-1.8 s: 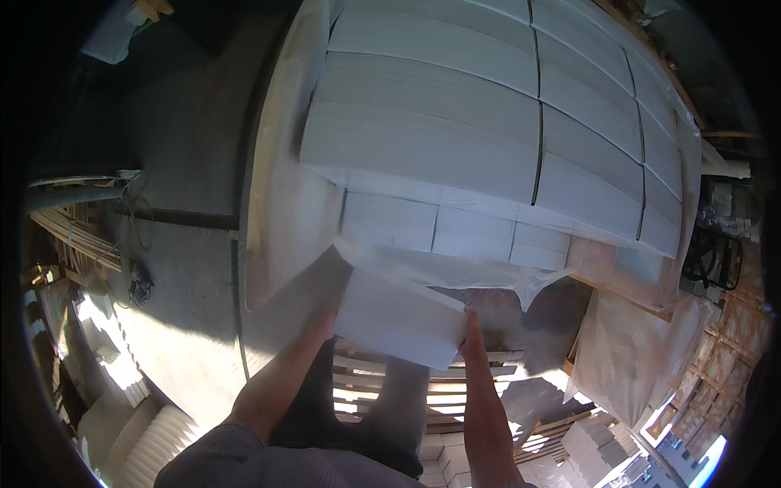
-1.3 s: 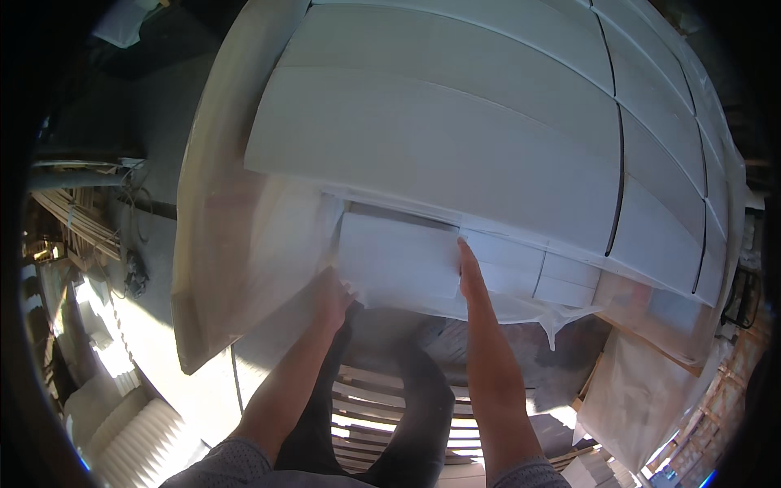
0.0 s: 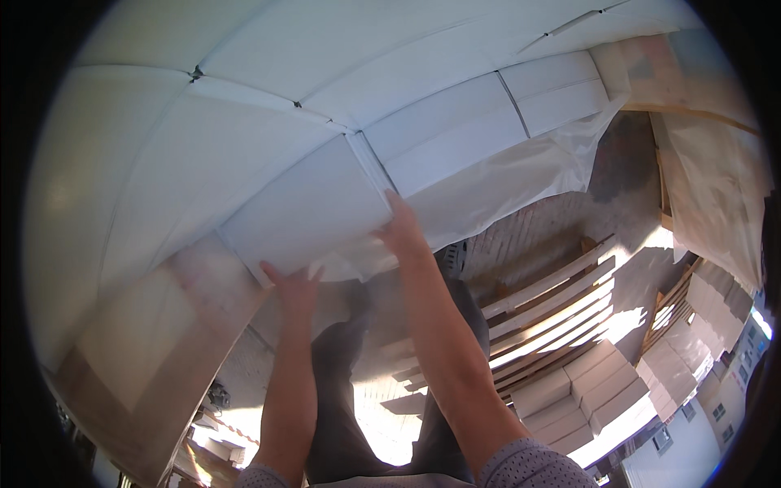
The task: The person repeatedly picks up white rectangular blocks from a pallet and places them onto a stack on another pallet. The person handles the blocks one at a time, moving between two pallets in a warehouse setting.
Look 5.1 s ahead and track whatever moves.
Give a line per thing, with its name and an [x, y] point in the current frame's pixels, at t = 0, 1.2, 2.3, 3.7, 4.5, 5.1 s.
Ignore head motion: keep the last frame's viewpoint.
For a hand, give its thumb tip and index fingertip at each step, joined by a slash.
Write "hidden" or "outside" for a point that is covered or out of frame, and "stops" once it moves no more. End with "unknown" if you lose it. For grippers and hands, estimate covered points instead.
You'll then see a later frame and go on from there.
left hand: [265, 266]/[290, 253] [232, 235]/[233, 243] unknown
right hand: [380, 199]/[380, 192] [387, 195]/[375, 193] [496, 345]/[488, 345] [405, 449]/[401, 440] [369, 462]/[362, 455] [293, 457]/[286, 448]

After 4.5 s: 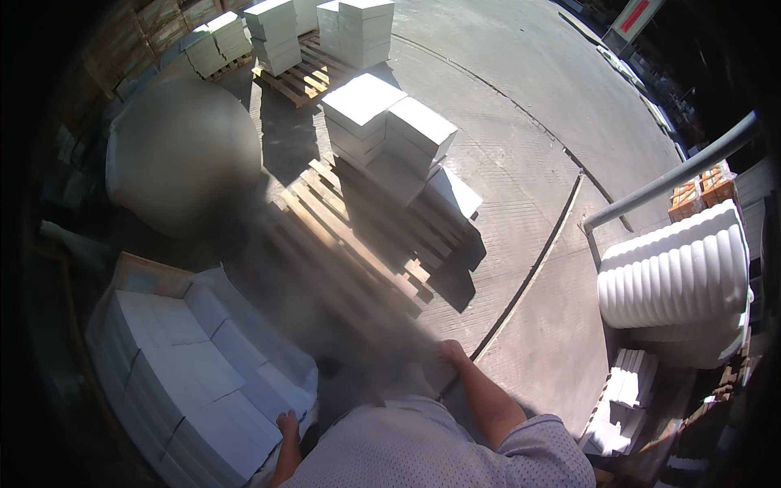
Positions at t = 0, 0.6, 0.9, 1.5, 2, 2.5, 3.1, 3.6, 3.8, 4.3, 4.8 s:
white rectangular block: [454, 195] [454, 195] [454, 195] [454, 195] [454, 195] [454, 195] [453, 198] [453, 201] [453, 208] [452, 220] [453, 230]
left hand: [289, 410]/[285, 414] [299, 350]/[297, 352] [323, 345]/[320, 346] [389, 366]/[381, 371] [421, 299]/[417, 303] [474, 270]/[475, 273] [485, 259]/[487, 263] [483, 257]/[485, 260] [485, 255]/[487, 258] [479, 260]/[481, 264] [430, 254]/[435, 260]
right hand: [437, 344]/[437, 350] [461, 404]/[455, 409] [459, 426]/[459, 423] [539, 315]/[534, 318] [514, 283]/[514, 288] [500, 222]/[503, 224] [469, 204]/[476, 206] [435, 191]/[438, 177] [428, 192]/[431, 186] [428, 224]/[424, 219] [481, 208]/[484, 216]

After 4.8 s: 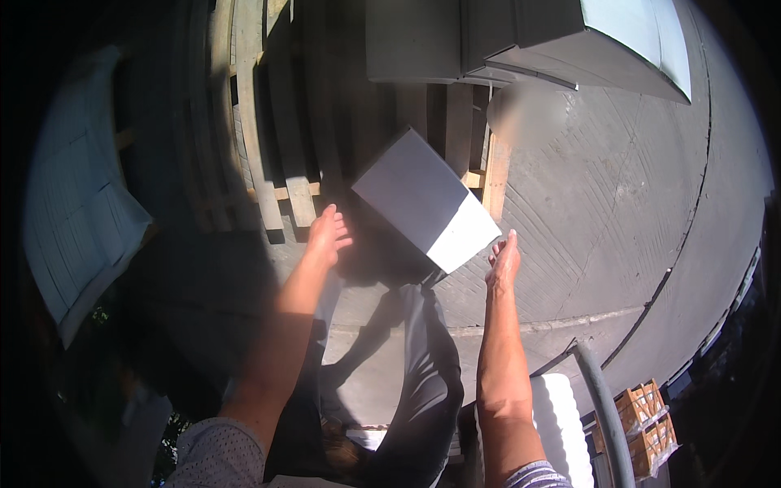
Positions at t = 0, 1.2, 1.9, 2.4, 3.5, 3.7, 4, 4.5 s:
white rectangular block: [426, 201] [412, 220] [307, 440] [258, 483] [56, 359] [45, 312] hidden hidden
left hand: [332, 207]/[343, 216] [363, 180]/[374, 189] [234, 362]/[254, 362] [195, 438]/[206, 436] [78, 345]/[77, 337] [68, 322]/[67, 313] [54, 292]/[54, 280] [58, 237]/[59, 226]
right hand: [510, 230]/[502, 237] [480, 266]/[479, 248] [427, 485]/[421, 462] outside unknown

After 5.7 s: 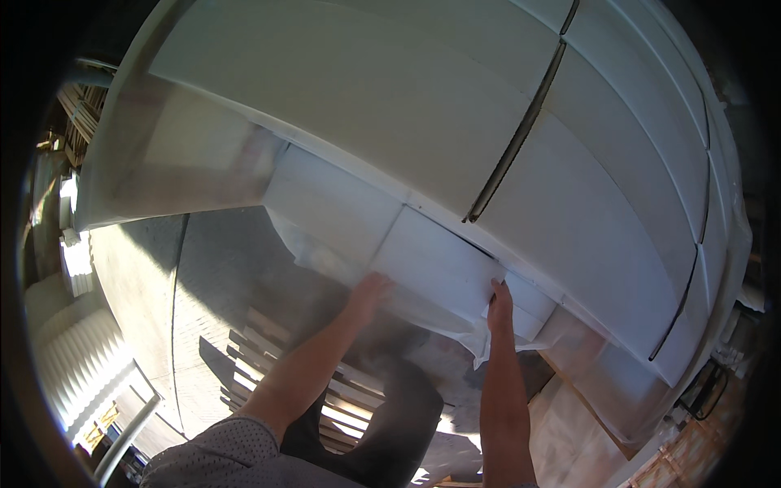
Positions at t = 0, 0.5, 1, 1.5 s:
white rectangular block: [437, 268] [439, 269] [452, 279] [452, 279]
left hand: [380, 279]/[385, 276] [388, 281]/[389, 278] [423, 345]/[432, 330] [638, 236]/[667, 200]
right hand: [496, 280]/[494, 272] [485, 284]/[488, 280] [422, 338]/[429, 336] [407, 363]/[406, 365]

